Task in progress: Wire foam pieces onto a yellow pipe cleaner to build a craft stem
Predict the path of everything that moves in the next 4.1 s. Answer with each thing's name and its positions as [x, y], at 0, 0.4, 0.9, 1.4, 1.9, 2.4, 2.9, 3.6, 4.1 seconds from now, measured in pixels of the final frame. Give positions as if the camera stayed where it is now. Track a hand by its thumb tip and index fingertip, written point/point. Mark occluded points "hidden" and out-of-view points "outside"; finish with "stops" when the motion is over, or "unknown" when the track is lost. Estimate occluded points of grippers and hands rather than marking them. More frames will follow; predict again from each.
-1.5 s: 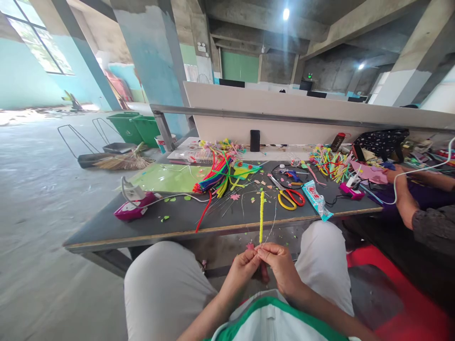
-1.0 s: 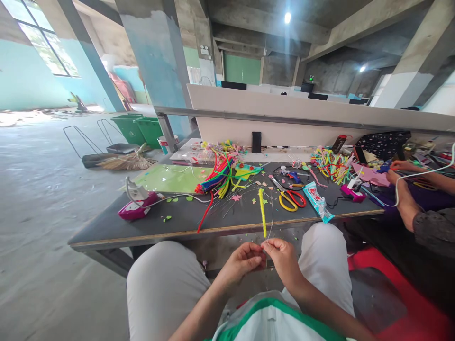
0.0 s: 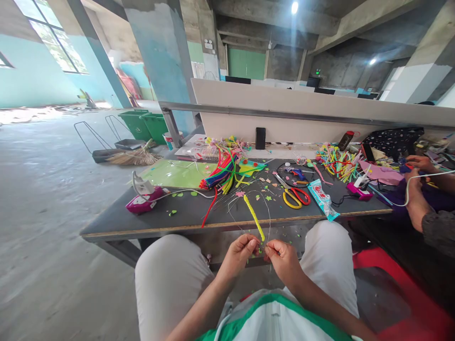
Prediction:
yellow pipe cleaner stem with thin wire loops: [255, 218] [253, 219] [254, 217] [259, 216] [256, 217] [257, 216] [258, 219] [257, 218] [246, 213]
left hand: [256, 242]/[258, 245] [259, 247]/[258, 250] [261, 238]/[262, 239] [263, 250]/[262, 249] [263, 245]/[260, 251] [261, 246]/[264, 247] [264, 248]/[268, 254] [264, 244]/[265, 251] [257, 238]/[259, 241]
right hand: [267, 248]/[264, 256] [265, 250]/[263, 260] [265, 249]/[263, 257] [267, 246]/[264, 258] [267, 248]/[262, 257] [267, 249]/[263, 256] [264, 251]/[260, 249] [264, 249]/[258, 254] [264, 245]/[255, 250]

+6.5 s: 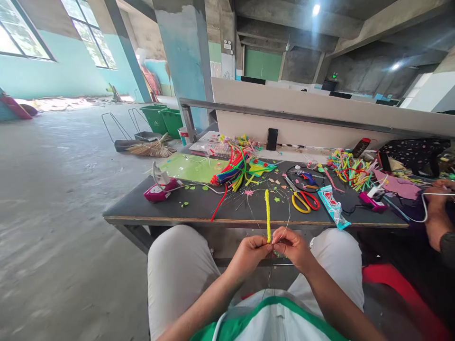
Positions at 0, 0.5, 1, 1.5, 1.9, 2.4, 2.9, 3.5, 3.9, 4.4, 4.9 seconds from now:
yellow pipe cleaner stem with thin wire loops: [268, 215] [269, 215] [275, 218] [276, 209] [272, 213] [272, 216] [268, 220] [264, 222] [265, 223] [261, 225] [255, 233]
left hand: [276, 246]/[274, 253] [276, 249]/[275, 255] [276, 251]/[274, 253] [264, 236]/[264, 231] [257, 222]/[262, 230] [252, 222]/[256, 226] [243, 215]/[246, 223] [235, 211]/[237, 217] [235, 214]/[235, 217] [229, 205]/[241, 210] [272, 200]/[266, 214]
right hand: [274, 246]/[274, 245] [272, 241]/[274, 241] [275, 247]/[268, 246] [276, 234]/[272, 243] [273, 238]/[271, 247] [272, 241]/[271, 252] [269, 244]/[270, 257] [266, 248]/[267, 260] [266, 248]/[267, 260] [264, 250]/[267, 265] [262, 255]/[265, 271]

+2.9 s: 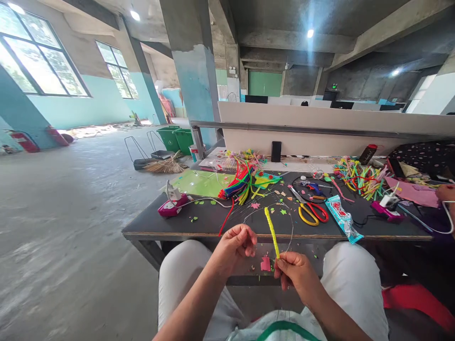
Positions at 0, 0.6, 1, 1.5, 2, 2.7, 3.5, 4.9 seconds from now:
yellow pipe cleaner stem with thin wire loops: [273, 233] [268, 235] [269, 236] [265, 239] [260, 247] [261, 247] [259, 247] [262, 243]
left hand: [248, 229]/[251, 237] [240, 225]/[242, 231] [240, 228]/[240, 232] [234, 219]/[246, 224] [273, 214]/[269, 227] [278, 216]/[272, 230] [277, 224]/[271, 226] [280, 223]/[275, 227]
right hand: [275, 259]/[277, 272] [272, 263]/[274, 276] [272, 263]/[274, 276] [269, 265]/[274, 280] [268, 270]/[272, 287] stops

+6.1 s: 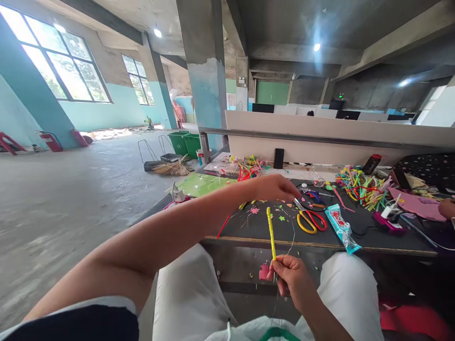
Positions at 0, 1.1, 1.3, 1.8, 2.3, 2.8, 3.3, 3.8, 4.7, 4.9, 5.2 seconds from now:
yellow pipe cleaner stem with thin wire loops: [272, 233] [280, 232] [279, 233] [282, 230] [279, 231] [279, 230] [280, 229] [278, 229] [275, 232] [273, 232] [270, 235]
left hand: [291, 203]/[301, 201] [276, 204]/[276, 212] [275, 207]/[274, 213] [261, 202]/[267, 213] [260, 212]/[262, 219] [257, 217]/[259, 223] [256, 231]/[261, 233] [260, 239]/[261, 244] [253, 235]/[256, 234] [251, 234]/[254, 236] [248, 212]/[252, 220]
right hand: [271, 259]/[270, 273] [278, 256]/[275, 267] [276, 258]/[274, 269] [278, 256]/[275, 266] [276, 257]/[273, 267] [276, 258]/[273, 266] [277, 255]/[273, 263] [274, 255]/[271, 263] [271, 257]/[268, 267] [270, 258]/[267, 268] [268, 260]/[265, 270]

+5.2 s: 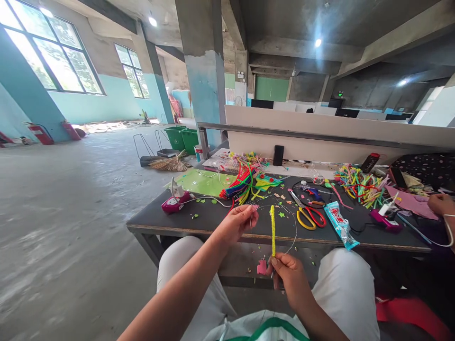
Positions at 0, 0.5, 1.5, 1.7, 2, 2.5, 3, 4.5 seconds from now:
yellow pipe cleaner stem with thin wire loops: [274, 231] [272, 232] [287, 220] [284, 220] [282, 222] [280, 223] [272, 227] [292, 218]
left hand: [252, 208]/[256, 216] [251, 199]/[258, 206] [262, 223]/[264, 225] [264, 232]/[267, 233] [264, 235]/[264, 235] [263, 237]/[262, 237] [253, 245]/[252, 244] [286, 248]/[286, 253]
right hand: [271, 256]/[268, 265] [270, 257]/[267, 268] [283, 244]/[278, 251] [280, 245]/[276, 252] [278, 246]/[274, 254] [276, 249]/[273, 257] [270, 255]/[266, 265] [284, 240]/[280, 242]

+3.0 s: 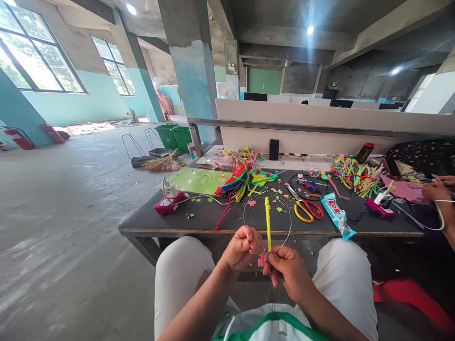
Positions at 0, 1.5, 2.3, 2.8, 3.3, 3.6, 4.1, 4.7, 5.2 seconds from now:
yellow pipe cleaner stem with thin wire loops: [269, 224] [289, 213] [283, 214] [277, 212] [278, 215] [283, 220] [284, 224] [289, 226] [278, 218]
left hand: [249, 243]/[248, 242] [284, 243]/[285, 249] [277, 243]/[280, 248] [275, 243]/[277, 246] [274, 246]/[274, 251] [277, 250]/[278, 256] [279, 253]/[280, 261] [279, 253]/[278, 261] [272, 248]/[273, 254]
right hand: [267, 252]/[264, 262] [282, 236]/[277, 238] [281, 241]/[276, 235] [276, 240]/[269, 233] [301, 225]/[296, 219] [307, 229]/[304, 222] [308, 229]/[305, 224] [314, 211]/[307, 205] [308, 222]/[302, 215]

